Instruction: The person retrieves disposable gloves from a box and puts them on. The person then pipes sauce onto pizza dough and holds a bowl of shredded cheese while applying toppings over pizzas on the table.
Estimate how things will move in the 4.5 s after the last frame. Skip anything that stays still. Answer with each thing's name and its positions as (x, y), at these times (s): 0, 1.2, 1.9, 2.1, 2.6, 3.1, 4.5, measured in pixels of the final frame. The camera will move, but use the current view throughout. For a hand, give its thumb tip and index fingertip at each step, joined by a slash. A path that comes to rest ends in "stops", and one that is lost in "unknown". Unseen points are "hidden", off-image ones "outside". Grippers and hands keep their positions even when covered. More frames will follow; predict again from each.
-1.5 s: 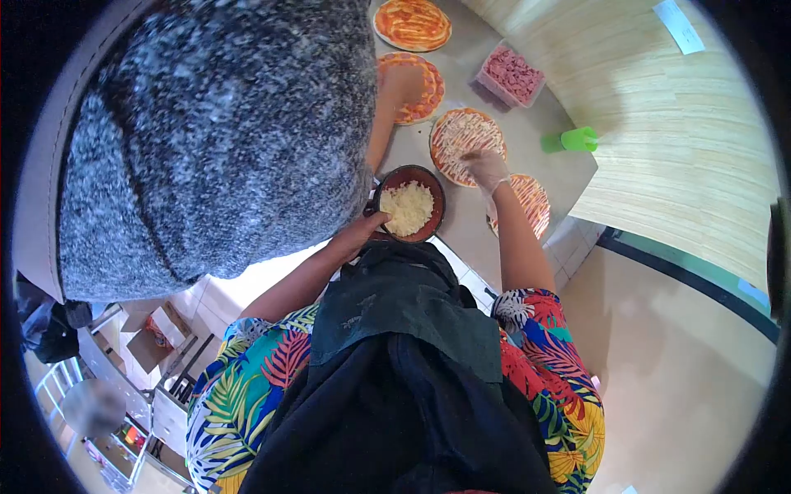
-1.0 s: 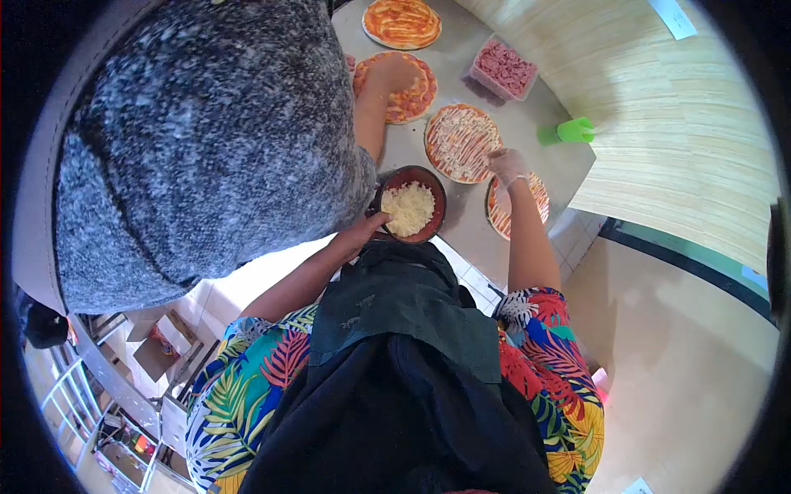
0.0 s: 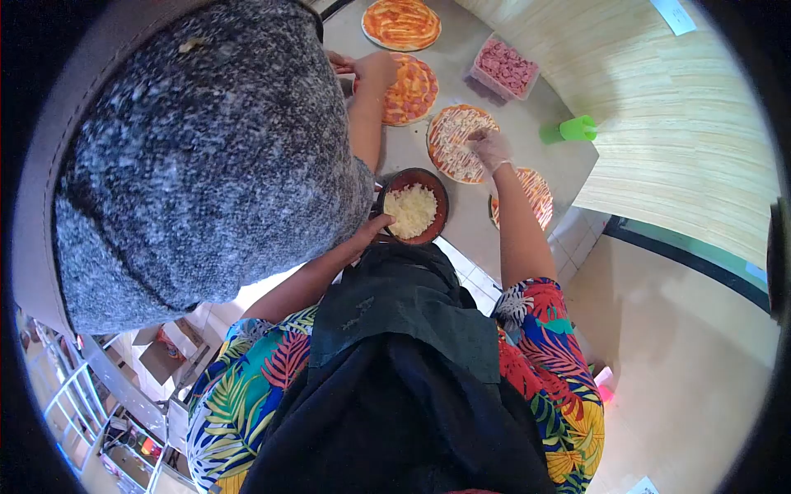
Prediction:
brown bowl of shredded cheese: (413, 206) (445, 202) (431, 191) (417, 202) (419, 209) (414, 219) (420, 214)
left hand: (396, 220)/(383, 193) (425, 215)/(412, 187) (410, 206)/(395, 182) (400, 215)/(384, 190) (401, 223)/(387, 198) (397, 232)/(380, 201) (397, 226)/(385, 195)
right hand: (468, 144)/(468, 139) (424, 220)/(430, 212) (490, 148)/(488, 145) (494, 135)/(492, 131) (467, 138)/(465, 133) (484, 107)/(487, 110) (468, 138)/(465, 134)

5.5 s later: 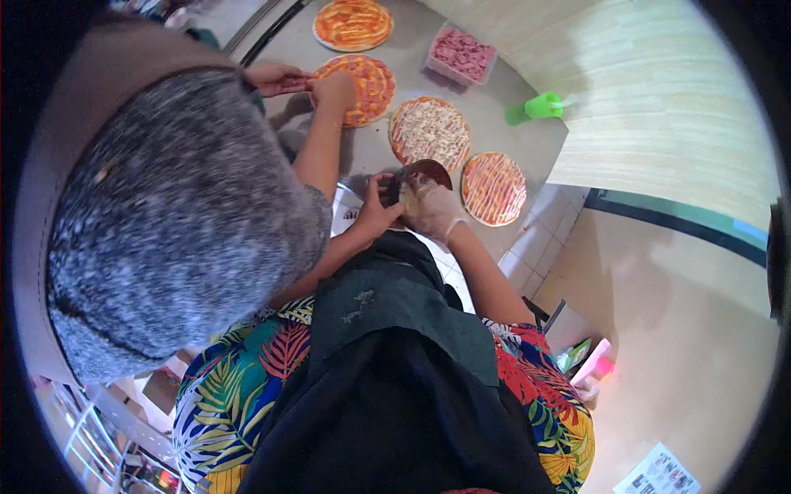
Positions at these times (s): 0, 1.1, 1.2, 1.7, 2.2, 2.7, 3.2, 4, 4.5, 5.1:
brown bowl of shredded cheese: (420, 190) (436, 196) (429, 196) (421, 211) (417, 213) (417, 213) (429, 209) (449, 203) (459, 206) (437, 202)
left hand: (404, 208)/(389, 180) (418, 205)/(402, 184) (413, 209)/(397, 188) (402, 226)/(385, 204) stops
right hand: (406, 210)/(416, 184) (523, 193)/(523, 193) (529, 188)/(529, 187) (518, 164)/(515, 163) (495, 160)/(493, 157) (481, 184)/(481, 179) (482, 198)/(480, 196) (434, 223)/(443, 207) (457, 214)/(457, 206) (495, 183)/(493, 178)

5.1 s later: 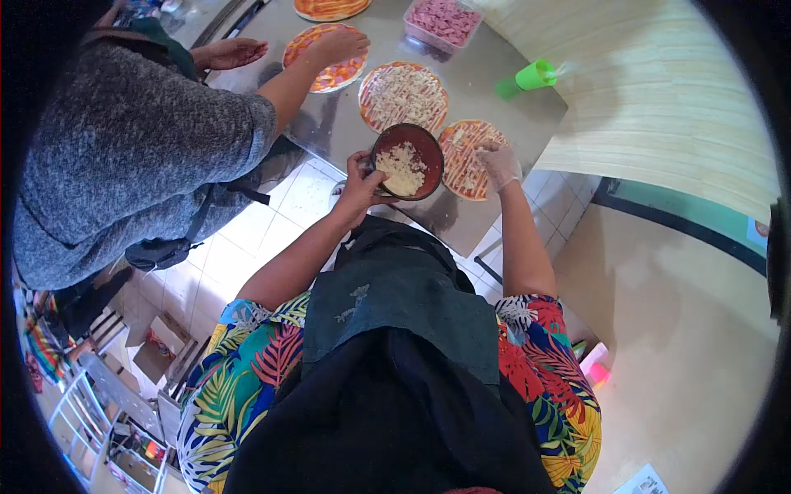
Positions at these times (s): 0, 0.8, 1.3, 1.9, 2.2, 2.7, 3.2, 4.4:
brown bowl of shredded cheese: (407, 162) (390, 175) (382, 178) (393, 177) (394, 177) (397, 177) (386, 178) (407, 174)
left hand: (386, 174)/(369, 154) (368, 191)/(352, 169) (360, 195)/(343, 172) (369, 193)/(354, 170) unknown
right hand: (479, 154)/(476, 149) (492, 142)/(488, 137) (513, 151)/(512, 150) (512, 162)/(511, 158) (509, 180)/(507, 176) (491, 192)/(489, 187) (467, 179)/(464, 176) (403, 187)/(406, 173)

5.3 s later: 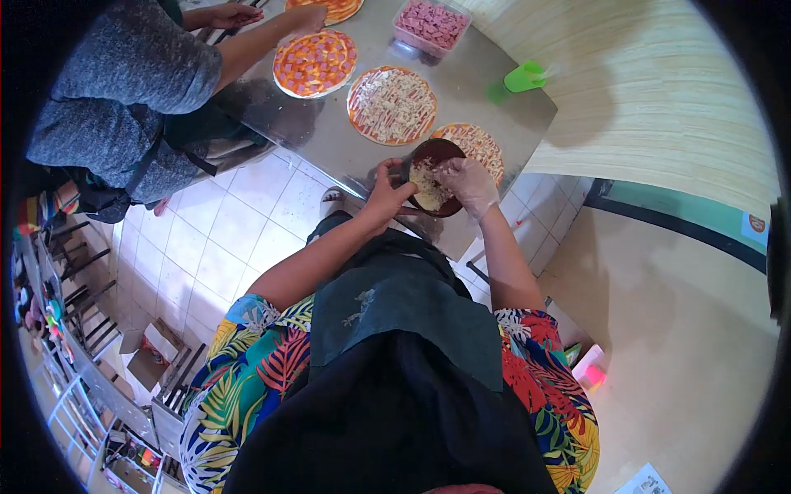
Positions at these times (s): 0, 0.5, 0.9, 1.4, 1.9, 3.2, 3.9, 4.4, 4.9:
brown bowl of shredded cheese: (435, 177) (388, 177) (372, 175) (358, 176) (358, 174) (387, 151) (370, 128) (375, 137) (390, 134)
left hand: (416, 187)/(400, 163) (368, 190)/(351, 173) (352, 191)/(336, 175) (337, 194)/(322, 180) (339, 191)/(323, 177) (362, 157)/(350, 139) (345, 136)/(346, 107) (351, 140)/(352, 114) (366, 133)/(362, 113)
right hand: (444, 179)/(443, 175) (483, 172)/(483, 168) (494, 152)/(494, 150) (464, 126)/(461, 125) (488, 131)/(485, 129) (477, 196)/(477, 195) (356, 139)/(377, 127) (366, 136)/(374, 131) (487, 170)/(488, 166)

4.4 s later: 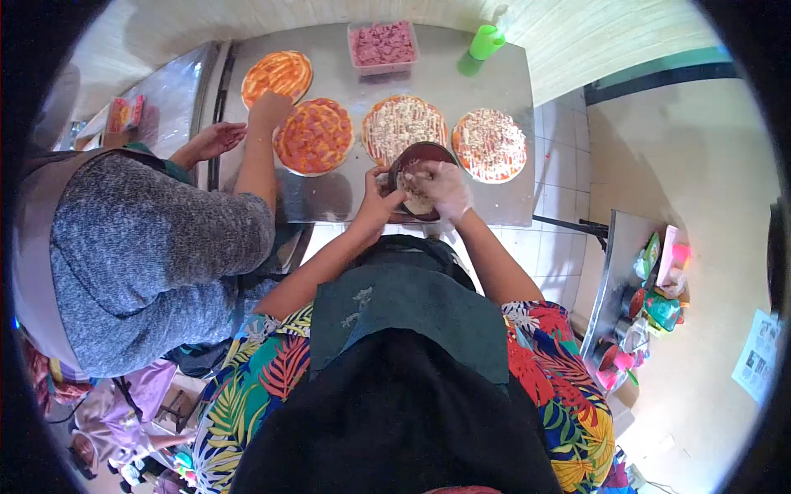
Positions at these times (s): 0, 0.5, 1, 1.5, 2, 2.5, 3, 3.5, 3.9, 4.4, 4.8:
brown bowl of shredded cheese: (423, 180) (431, 170) (407, 167) (399, 166) (398, 169) (391, 170) (377, 178) (373, 178) (372, 179) (380, 181) (397, 185)
left hand: (407, 194)/(390, 171) (414, 181)/(395, 164) (389, 182)/(370, 168) (382, 182)/(362, 169) (379, 185)/(360, 171) (370, 187)/(353, 172) (359, 193)/(341, 178) (355, 195)/(337, 179) (354, 196)/(337, 179) (359, 195)/(344, 177) (375, 199)/(363, 175)
right hand: (415, 183)/(416, 174) (513, 148)/(510, 143) (501, 133)/(497, 134) (518, 139)/(515, 135) (532, 150)/(532, 147) (509, 166)/(507, 164) (484, 144)/(484, 145) (492, 154)/(489, 155) (477, 130)/(473, 130) (410, 157)/(404, 150) (385, 199)/(389, 195)

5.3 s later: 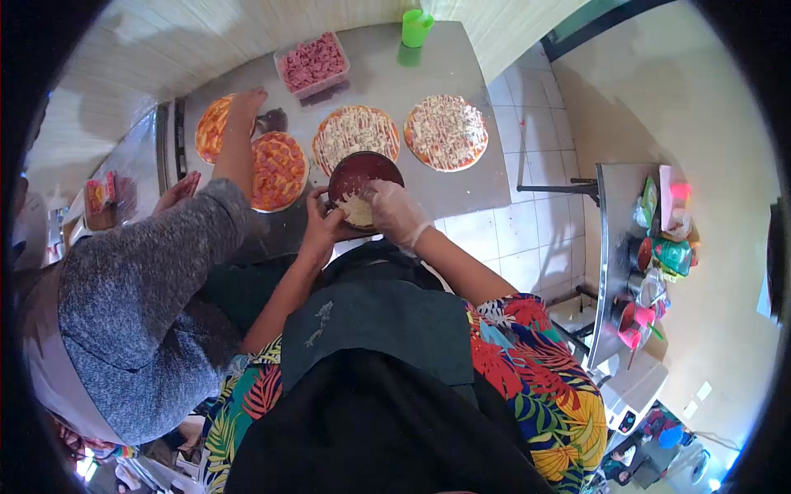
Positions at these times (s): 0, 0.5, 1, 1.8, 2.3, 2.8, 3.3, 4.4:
brown bowl of shredded cheese: (366, 190) (423, 171) (401, 167) (416, 171) (381, 180) (345, 210) (334, 228) (325, 260)
left hand: (347, 211)/(329, 188) (404, 183)/(386, 165) (387, 184)/(364, 175) (412, 192)/(379, 178) (375, 201)/(352, 197) (343, 235)/(322, 234) (334, 253)/(315, 252) (328, 284)/(312, 282)
right hand: (372, 207)/(372, 197) (425, 174)/(423, 171) (474, 133)/(472, 131) (417, 196)/(414, 186) (388, 147)/(381, 147) (386, 123)/(384, 121) (361, 102)/(358, 102) (321, 174)/(323, 172)

